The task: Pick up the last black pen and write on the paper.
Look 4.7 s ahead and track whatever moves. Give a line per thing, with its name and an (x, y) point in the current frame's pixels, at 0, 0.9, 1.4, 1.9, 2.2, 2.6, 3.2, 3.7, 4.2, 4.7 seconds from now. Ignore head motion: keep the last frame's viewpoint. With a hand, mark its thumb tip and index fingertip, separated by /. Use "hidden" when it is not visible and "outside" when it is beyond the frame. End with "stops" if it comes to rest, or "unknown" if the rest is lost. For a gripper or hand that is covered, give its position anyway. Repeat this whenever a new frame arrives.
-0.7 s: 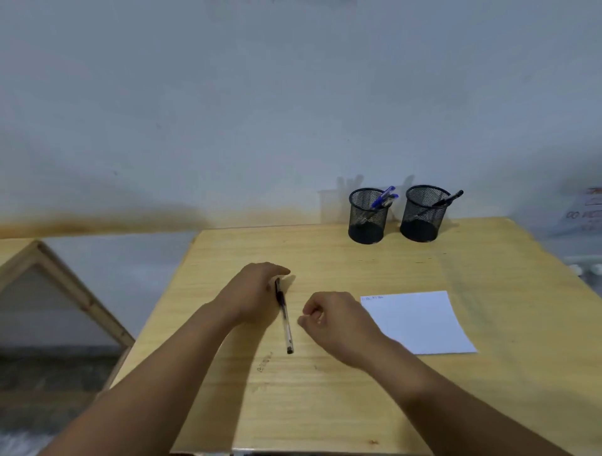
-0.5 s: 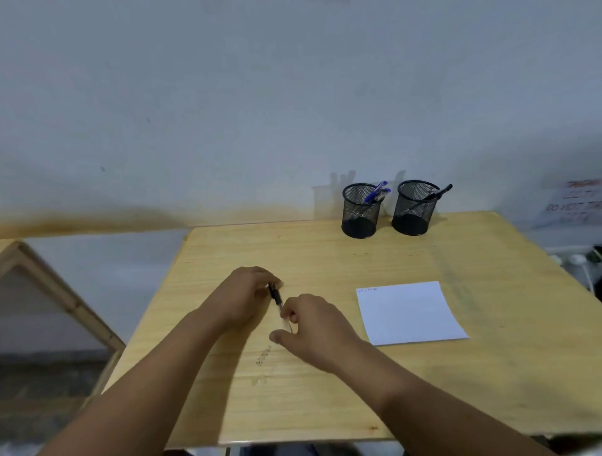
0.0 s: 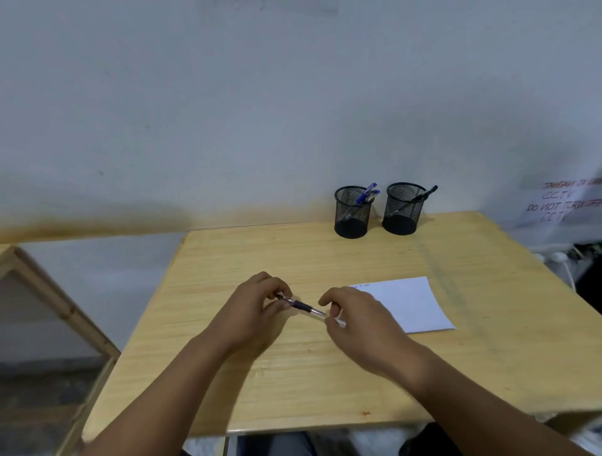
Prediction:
black pen with clear barrel: (311, 310) (390, 295) (405, 288) (423, 271) (416, 273) (414, 267) (411, 268) (412, 268) (414, 268) (433, 265)
pen cap with black clip: (283, 298) (357, 290) (315, 273) stops
left hand: (288, 302)/(293, 299) (358, 292)/(362, 290) (314, 276)/(317, 273) (363, 311)/(351, 281) (374, 321)/(354, 290) (375, 318)/(352, 278) stops
right hand: (329, 314)/(318, 301) (372, 290)/(367, 293) (401, 270)/(390, 261) (394, 262)/(387, 260) (384, 271)/(381, 265) (381, 275)/(387, 272) (377, 276)/(385, 276) (379, 278)/(386, 277) (379, 276)/(388, 276) (399, 269)/(403, 271)

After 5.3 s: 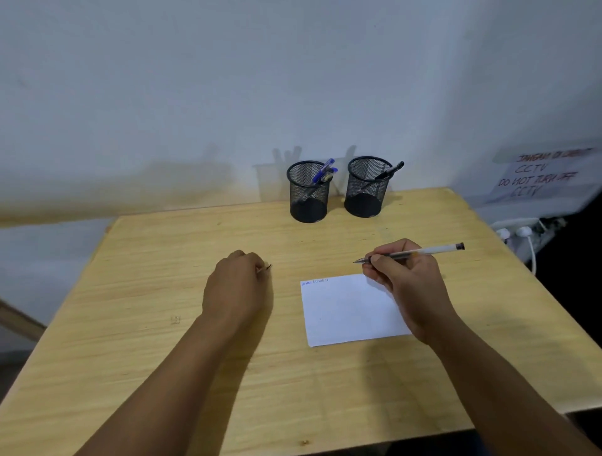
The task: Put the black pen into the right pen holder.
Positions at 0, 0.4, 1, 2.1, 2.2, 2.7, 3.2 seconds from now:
black pen with clear barrel: (412, 253) (411, 244) (409, 255) (448, 194) (440, 184) (406, 163) (391, 168)
pen cap with black clip: (264, 269) (307, 253) (342, 268) (440, 242) (439, 223) (439, 143) (409, 152)
left hand: (266, 268)/(266, 269) (305, 259)/(309, 246) (341, 274)/(348, 264) (391, 259)/(372, 225) (392, 237)/(366, 211) (393, 204)/(360, 179) (380, 202)/(359, 186)
right hand: (374, 258)/(373, 258) (369, 250)/(368, 246) (359, 266)/(364, 257) (442, 214)/(432, 207) (443, 204)/(438, 194) (413, 147)/(414, 152) (390, 155)/(390, 158)

